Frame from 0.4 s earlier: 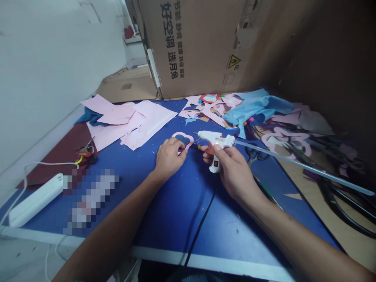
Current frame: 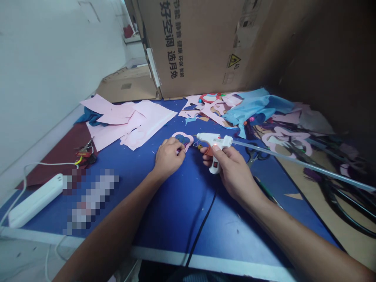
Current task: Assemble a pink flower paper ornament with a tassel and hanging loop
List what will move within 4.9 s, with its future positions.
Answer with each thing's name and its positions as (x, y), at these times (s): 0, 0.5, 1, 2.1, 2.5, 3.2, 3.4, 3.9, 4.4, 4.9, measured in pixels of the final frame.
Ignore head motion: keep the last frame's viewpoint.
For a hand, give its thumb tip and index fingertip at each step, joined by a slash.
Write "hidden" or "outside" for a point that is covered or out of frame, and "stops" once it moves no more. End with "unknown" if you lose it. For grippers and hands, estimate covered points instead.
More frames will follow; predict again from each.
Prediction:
white hot glue gun: (216, 143) (207, 149) (204, 149) (203, 150) (203, 149) (204, 149) (204, 149) (211, 147) (215, 144) (216, 143)
left hand: (182, 149)/(185, 152) (181, 150)/(185, 154) (180, 150)/(185, 153) (181, 149)/(186, 153) (181, 149)/(186, 153) (181, 150)/(186, 153) (181, 150)/(186, 153) (181, 153)/(188, 151) (192, 163)/(189, 149) (192, 163)/(191, 147)
right hand: (211, 144)/(206, 148) (204, 150)/(202, 161) (200, 151)/(199, 162) (199, 152)/(200, 162) (200, 152)/(201, 161) (201, 152)/(201, 162) (200, 152)/(200, 161) (209, 149)/(204, 161) (212, 146)/(207, 158) (213, 145)/(208, 157)

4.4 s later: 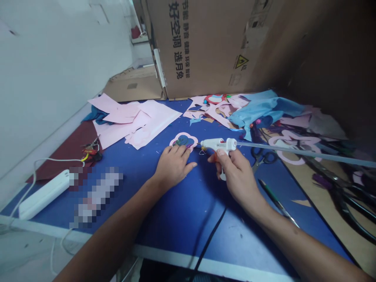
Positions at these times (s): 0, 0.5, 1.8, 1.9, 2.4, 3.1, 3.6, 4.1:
left hand: (196, 163)/(193, 150) (196, 164)/(195, 148) (191, 164)/(189, 145) (191, 165)/(189, 145) (192, 165)/(189, 154) (187, 155)/(185, 150) (186, 147)/(184, 148) (188, 148)/(186, 147)

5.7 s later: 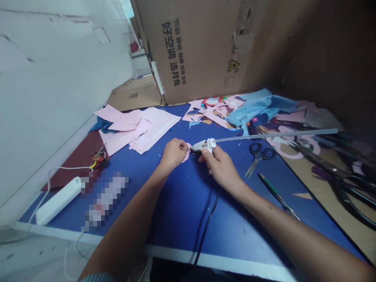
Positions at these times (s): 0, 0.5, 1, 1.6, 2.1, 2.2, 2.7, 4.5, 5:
white hot glue gun: (206, 146) (206, 147) (206, 146) (205, 146) (205, 147) (207, 148) (206, 146) (218, 142) (217, 142)
left hand: (184, 148)/(187, 151) (185, 149)/(190, 149) (185, 149)/(190, 150) (186, 149)/(190, 150) (186, 149)/(190, 149) (186, 149)/(190, 150) (186, 149)/(190, 150) (179, 151)/(186, 156) (181, 157)/(189, 160)
right hand: (203, 148)/(202, 156) (203, 148)/(204, 159) (203, 147)/(204, 158) (203, 149)/(204, 159) (203, 149)/(204, 160) (203, 149)/(204, 160) (203, 149)/(204, 159) (215, 144)/(210, 156) (214, 143)/(210, 155)

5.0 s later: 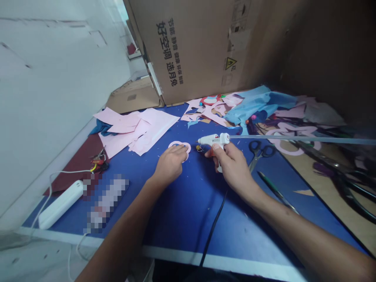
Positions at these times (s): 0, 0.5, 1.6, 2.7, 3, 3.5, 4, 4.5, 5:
left hand: (180, 158)/(188, 160) (180, 160)/(190, 162) (177, 156)/(188, 151) (180, 155)/(189, 145) (182, 156)/(191, 148) (186, 158)/(189, 150) (180, 154)/(185, 148) (180, 156)/(187, 153) (184, 158)/(191, 150)

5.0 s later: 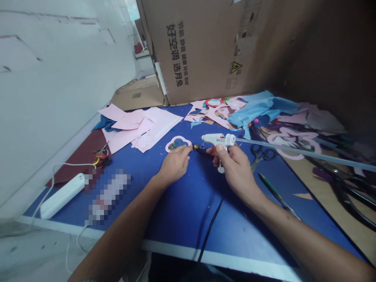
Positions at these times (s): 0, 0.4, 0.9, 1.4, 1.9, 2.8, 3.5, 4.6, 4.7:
white hot glue gun: (220, 141) (220, 142) (219, 142) (220, 141) (220, 142) (218, 143) (208, 145) (154, 153) (154, 153)
left hand: (187, 157)/(193, 150) (183, 152)/(190, 145) (177, 155)/(188, 148) (177, 158)/(185, 154) (175, 157)/(183, 154) (169, 146)/(169, 146) (217, 171)/(209, 170) (151, 167)/(146, 170) (151, 168)/(145, 171)
right hand: (218, 143)/(210, 151) (217, 143)/(210, 151) (216, 143)/(210, 152) (216, 143)/(210, 152) (218, 143)/(210, 152) (214, 144)/(209, 152) (205, 147)/(197, 145) (186, 142)/(185, 137) (181, 144)/(178, 137)

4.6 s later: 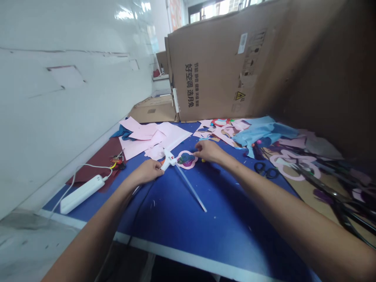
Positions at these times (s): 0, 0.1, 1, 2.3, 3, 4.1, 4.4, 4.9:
pink paper flower ornament with tassel: (187, 160) (186, 160) (198, 145) (214, 116) (207, 114) (210, 113) (213, 110) (209, 110)
left hand: (163, 173)/(159, 176) (163, 174)/(158, 176) (163, 173)/(162, 176) (220, 128)/(216, 130) (206, 123)/(205, 127) (215, 125)/(211, 129) (210, 122)/(208, 129) (214, 126)/(211, 129)
right hand: (195, 154)/(195, 149) (190, 156)/(188, 149) (200, 142)/(201, 140) (225, 109)/(227, 110) (210, 124)/(212, 130) (209, 124)/(213, 130) (211, 122)/(215, 128) (211, 120)/(214, 129)

